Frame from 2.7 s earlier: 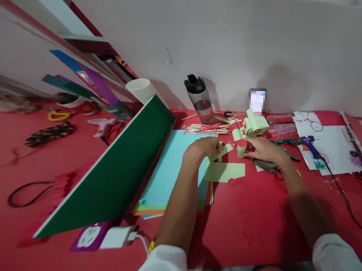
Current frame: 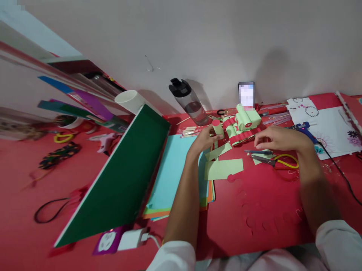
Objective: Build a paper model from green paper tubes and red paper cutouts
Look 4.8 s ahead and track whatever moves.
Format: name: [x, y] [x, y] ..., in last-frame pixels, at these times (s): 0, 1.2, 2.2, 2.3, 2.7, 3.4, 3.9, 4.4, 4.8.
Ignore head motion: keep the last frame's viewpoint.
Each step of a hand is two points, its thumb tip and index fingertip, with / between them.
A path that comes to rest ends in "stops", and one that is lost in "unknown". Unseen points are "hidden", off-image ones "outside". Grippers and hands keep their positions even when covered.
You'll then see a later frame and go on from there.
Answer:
light green paper sheet with notched edge: [260, 158] [260, 158] [264, 156] [265, 156] [266, 157] [247, 149] [230, 143] [228, 142] [226, 142]
left hand: [224, 135]/[221, 133] [212, 143]/[209, 139] [257, 153]/[256, 153] [259, 154]/[257, 152] [257, 155]/[259, 155] [234, 135]/[229, 138] [219, 138]/[213, 143] [220, 138]/[209, 147] [220, 138]/[208, 147]

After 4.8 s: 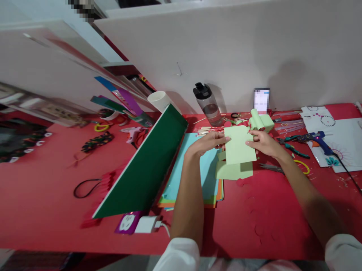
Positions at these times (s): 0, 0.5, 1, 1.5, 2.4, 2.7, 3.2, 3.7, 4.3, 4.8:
light green paper sheet with notched edge: [240, 145] [242, 148] [253, 162] [260, 198] [267, 180] stops
gray-blue pen: [282, 152] [282, 152] [282, 152] [282, 152] [282, 152] [282, 152] [268, 157] [275, 170] [284, 150] [264, 157]
scissors with yellow and red handles: [282, 169] [282, 169] [282, 169] [284, 168] [312, 174] [320, 176] stops
left hand: [234, 140]/[222, 147] [235, 142]/[224, 149] [244, 143]/[238, 146] [258, 175]/[252, 178] [258, 167]/[255, 171] [253, 162]/[253, 160] [250, 165]/[254, 160] [260, 178]/[259, 181] [246, 172]/[250, 166] [249, 175]/[251, 176]
right hand: [244, 143]/[243, 140] [248, 140]/[247, 135] [261, 152]/[256, 148] [271, 169]/[265, 163] [300, 154]/[299, 155] [294, 151]/[292, 152] [275, 161]/[269, 159] [258, 169]/[258, 165] [278, 145]/[276, 148] [258, 162]/[261, 162]

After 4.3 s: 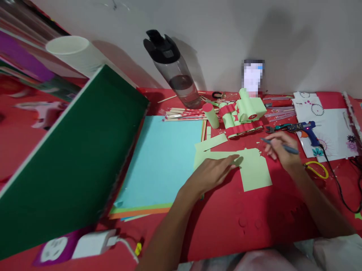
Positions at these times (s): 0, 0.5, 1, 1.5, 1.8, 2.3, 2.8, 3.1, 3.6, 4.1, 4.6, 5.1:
gray-blue pen: [282, 147] [255, 153] [254, 155] [254, 156] [253, 157] [256, 153] [255, 155] [256, 154] [256, 155] [258, 152] [262, 148] [255, 150]
left hand: [232, 166]/[236, 159] [235, 169]/[237, 169] [231, 169]/[238, 164] [231, 168]/[238, 165] [232, 168]/[238, 165] [231, 169]/[238, 164] [231, 169]/[238, 165] [231, 169]/[237, 165] [231, 168]/[237, 165] [232, 167]/[237, 163] [227, 159]/[232, 153] [233, 156]/[235, 150]
right hand: [272, 138]/[268, 140] [245, 154]/[249, 155] [246, 155]/[248, 156] [245, 158]/[247, 158] [245, 158]/[247, 159] [247, 154]/[250, 155] [246, 156]/[249, 157] [247, 155]/[250, 156] [247, 156]/[250, 157] [248, 151]/[251, 152] [250, 148]/[254, 147] [253, 149]/[253, 150]

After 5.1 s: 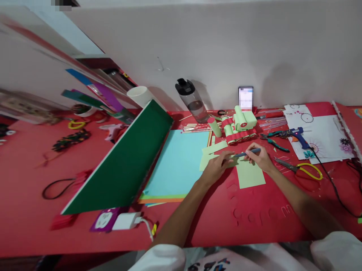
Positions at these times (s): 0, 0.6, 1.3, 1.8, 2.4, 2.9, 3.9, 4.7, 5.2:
light green paper sheet with notched edge: [249, 172] [249, 172] [249, 172] [249, 172] [249, 172] [251, 174] [244, 156] [245, 147] [254, 116]
gray-blue pen: [249, 153] [243, 155] [235, 146] [228, 146] [228, 149] stops
scissors with yellow and red handles: [298, 169] [298, 169] [298, 169] [298, 169] [298, 169] [298, 169] [298, 169] [297, 170] [276, 166]
left hand: [231, 159]/[233, 154] [231, 162]/[236, 157] [225, 158]/[228, 157] [223, 156]/[226, 152] [238, 163]/[238, 155] [237, 163]/[238, 162] [227, 156]/[225, 162] [232, 153]/[228, 158] [238, 129]/[232, 135]
right hand: [245, 151]/[247, 153] [240, 159]/[240, 157] [241, 155]/[241, 152] [242, 154]/[242, 152] [245, 152]/[246, 151] [246, 152]/[247, 152] [250, 149]/[250, 146] [302, 177]/[292, 167] [279, 177]/[271, 165]

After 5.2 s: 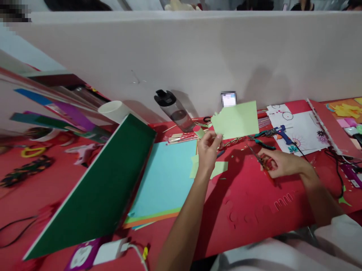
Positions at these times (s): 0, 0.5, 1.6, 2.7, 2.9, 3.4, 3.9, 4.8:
light green paper sheet with notched edge: [236, 120] [221, 94] [237, 114] stops
scissors with yellow and red handles: [263, 164] [236, 143] hidden [234, 138] stops
left hand: [223, 134]/[218, 140] [212, 114]/[206, 118] [224, 125]/[221, 124] stops
right hand: [268, 174]/[259, 163] [235, 158]/[233, 148] unknown

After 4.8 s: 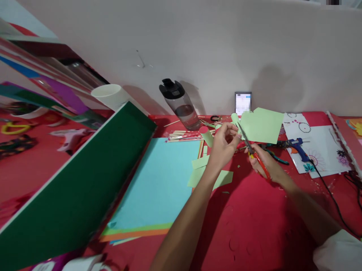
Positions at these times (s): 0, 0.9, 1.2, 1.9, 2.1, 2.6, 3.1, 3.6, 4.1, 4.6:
light green paper sheet with notched edge: [261, 126] [254, 112] [243, 114] [236, 121] [238, 120] [234, 121] [236, 121] stops
left hand: [241, 134]/[237, 132] [245, 136]/[237, 136] [247, 136]/[240, 138] [248, 137]/[243, 148] [246, 135]/[243, 146] [248, 138]/[245, 149] [243, 132]/[245, 149] [246, 135]/[239, 150] stops
right hand: [246, 157]/[245, 155] [247, 154]/[245, 153] [245, 157]/[244, 152] [249, 156]/[247, 156] [247, 156]/[246, 154] [247, 157]/[245, 155] [247, 156]/[249, 157] [250, 155]/[245, 154] [255, 158]/[246, 155] [251, 155]/[244, 153]

